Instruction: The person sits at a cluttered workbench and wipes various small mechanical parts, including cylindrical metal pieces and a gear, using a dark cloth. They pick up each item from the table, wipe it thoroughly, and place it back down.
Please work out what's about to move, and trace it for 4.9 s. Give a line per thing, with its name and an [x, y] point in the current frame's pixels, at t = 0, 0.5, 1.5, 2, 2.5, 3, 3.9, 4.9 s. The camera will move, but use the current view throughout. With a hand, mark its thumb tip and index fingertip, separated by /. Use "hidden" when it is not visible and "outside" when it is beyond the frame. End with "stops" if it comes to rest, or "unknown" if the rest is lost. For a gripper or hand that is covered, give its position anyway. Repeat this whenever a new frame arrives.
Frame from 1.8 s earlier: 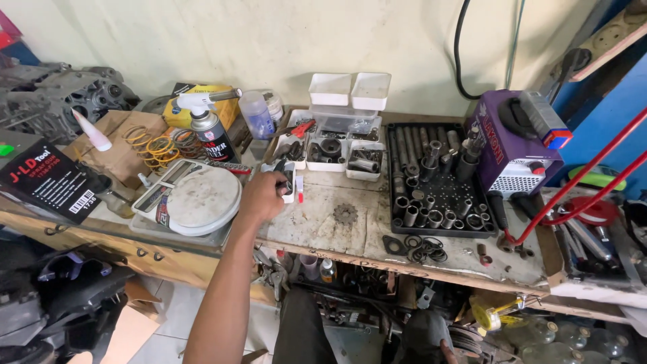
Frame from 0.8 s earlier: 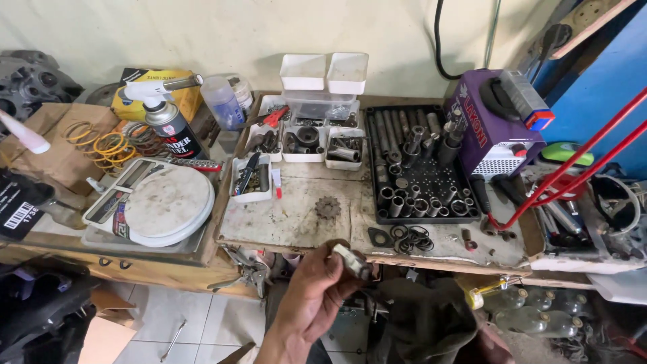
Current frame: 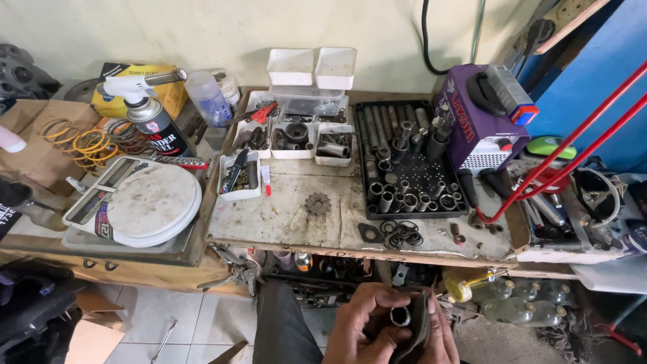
dark wiping cloth: [414, 332] [403, 330] [418, 319] [405, 334] [400, 339] [398, 341] [414, 337] [419, 333]
short wide steel socket: [400, 315] [399, 311] [384, 297] [396, 307] [399, 311] [392, 306] [377, 286] hidden
left hand: [404, 333]/[402, 307] [416, 329]/[401, 301] [393, 318]/[395, 293] [383, 325]/[402, 289] [392, 308]/[397, 298] [389, 305]/[390, 292] [381, 299]/[382, 281] [403, 307]/[396, 301]
right hand: [427, 312]/[413, 291] [426, 303]/[418, 287] [448, 310]/[436, 302] [406, 328]/[408, 313] [415, 332]/[415, 320] [406, 332]/[400, 317] [433, 340]/[422, 312] [440, 320]/[425, 306]

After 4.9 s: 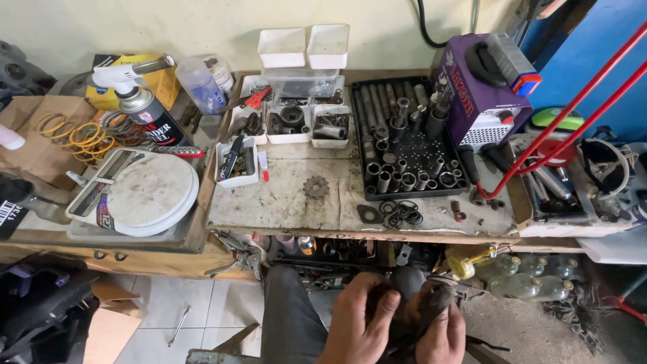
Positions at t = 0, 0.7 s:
dark wiping cloth: [420, 318] [447, 327]
left hand: [400, 295]/[393, 288] [429, 344]/[440, 321]
right hand: [440, 305]/[425, 291] [441, 319]/[437, 308]

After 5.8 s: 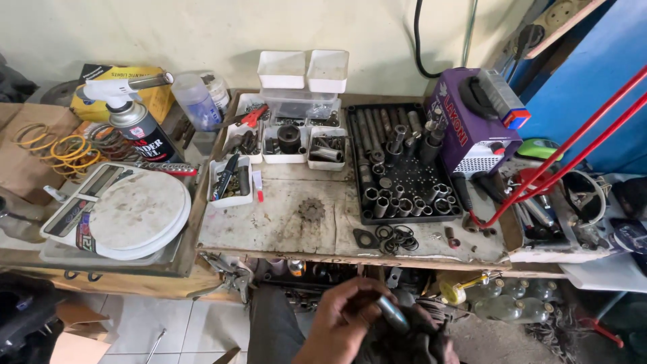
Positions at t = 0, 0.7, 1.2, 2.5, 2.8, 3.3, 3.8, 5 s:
dark wiping cloth: [404, 342] [420, 355] [424, 356] [434, 346] [432, 346] [438, 339] [408, 335] [396, 344]
long chrome socket: [393, 313] hidden hidden hidden [409, 341] [403, 335] [382, 318] [385, 320]
left hand: [378, 312]/[387, 295] [395, 358]/[404, 343] [412, 357]/[417, 344] [398, 331]/[387, 346] [405, 353]/[405, 336] [397, 347]/[401, 332] [381, 331]/[388, 313] [386, 333]/[393, 315]
right hand: [437, 339]/[415, 310] [433, 343]/[426, 331] [429, 339]/[416, 329] [427, 341]/[424, 336] [433, 332]/[426, 328] [430, 324]/[418, 324] [430, 328]/[409, 313] [409, 317]/[399, 312]

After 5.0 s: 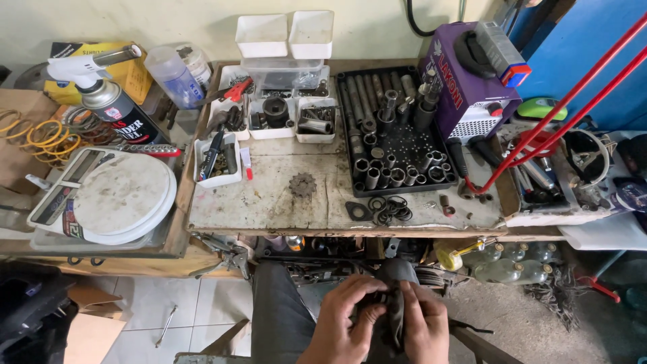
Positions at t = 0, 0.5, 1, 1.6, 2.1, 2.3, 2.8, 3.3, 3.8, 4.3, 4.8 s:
dark wiping cloth: [392, 318] [404, 309] [384, 322] [393, 317] [403, 309] [396, 315] [402, 331] [406, 325] [400, 333] [395, 318] [395, 322]
long chrome socket: [378, 298] [374, 287] [362, 281] [371, 283] [385, 299] [378, 302] [364, 313] [367, 300] [366, 288] [356, 273] [360, 283]
left hand: [379, 312]/[386, 293] [370, 295]/[369, 275] [363, 289]/[360, 258] [378, 301]/[376, 263] [384, 309]/[395, 286] [375, 311]/[388, 282] [376, 316]/[381, 273] [378, 312]/[371, 281] [373, 304]/[376, 283] [364, 286]/[365, 273] [366, 302]/[367, 282]
right hand: [405, 292]/[395, 288] [409, 294]/[398, 286] [385, 314]/[387, 295] [384, 307]/[389, 294] [405, 311]/[401, 296] [407, 318]/[397, 314] [405, 325]/[402, 315] [400, 311]/[394, 303] [393, 305]/[390, 301] [381, 313]/[377, 290] [378, 319]/[381, 304]

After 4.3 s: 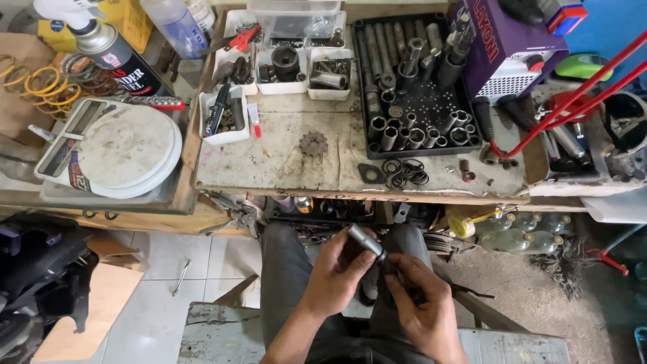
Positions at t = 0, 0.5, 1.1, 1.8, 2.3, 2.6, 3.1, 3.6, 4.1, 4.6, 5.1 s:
dark wiping cloth: [404, 288] [404, 292] [403, 289] [426, 284] [442, 278] [449, 282] [449, 284] [437, 279] [429, 278] [437, 276] [431, 278]
long chrome socket: [367, 243] [370, 253] [371, 245] [414, 239] [430, 85] [451, 47] hidden hidden hidden hidden hidden
left hand: [375, 256]/[376, 243] [376, 272]/[379, 252] [379, 262]/[381, 245] [417, 259]/[426, 242] [439, 104]/[438, 98] [431, 104]/[428, 99] [426, 112]/[428, 112] [405, 154]/[394, 157] [227, 117]/[222, 118] [285, 83]/[294, 76] [290, 87]/[288, 77]
right hand: [391, 282]/[388, 260] [386, 288]/[390, 274] [422, 270]/[411, 258] [416, 285]/[422, 266] [433, 280]/[443, 267] [436, 283]/[447, 269] [437, 285]/[444, 271] [434, 278]/[437, 268] [424, 276]/[427, 271] stops

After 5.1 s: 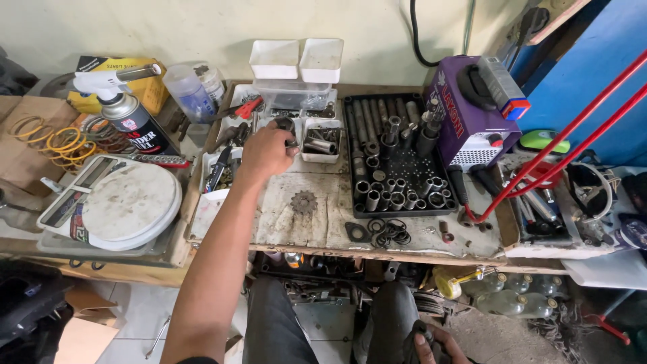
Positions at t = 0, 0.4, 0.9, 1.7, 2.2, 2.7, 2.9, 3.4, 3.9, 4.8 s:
dark wiping cloth: [425, 342] [427, 344] [427, 350] [378, 317] [355, 325] [360, 336] [352, 336] [353, 329] [356, 332] [357, 346]
small steel socket: hidden hidden hidden [354, 314] hidden hidden hidden hidden hidden [333, 329]
left hand: [291, 151]/[290, 142] [279, 142]/[283, 143] [297, 143]/[285, 145] [348, 328]/[359, 308] [332, 338]/[341, 323] [317, 349]/[346, 329] [316, 341]/[337, 314] [322, 341]/[339, 314] [340, 331]/[340, 338] [348, 342]/[344, 322]
right hand: [420, 340]/[424, 332] [421, 344]/[423, 335] [419, 350]/[421, 341] [379, 346]/[384, 305] [347, 346]/[354, 309] [367, 321]/[356, 322] [358, 334]/[350, 323] [353, 336]/[356, 311] [350, 337]/[354, 319] [366, 319]/[352, 319]

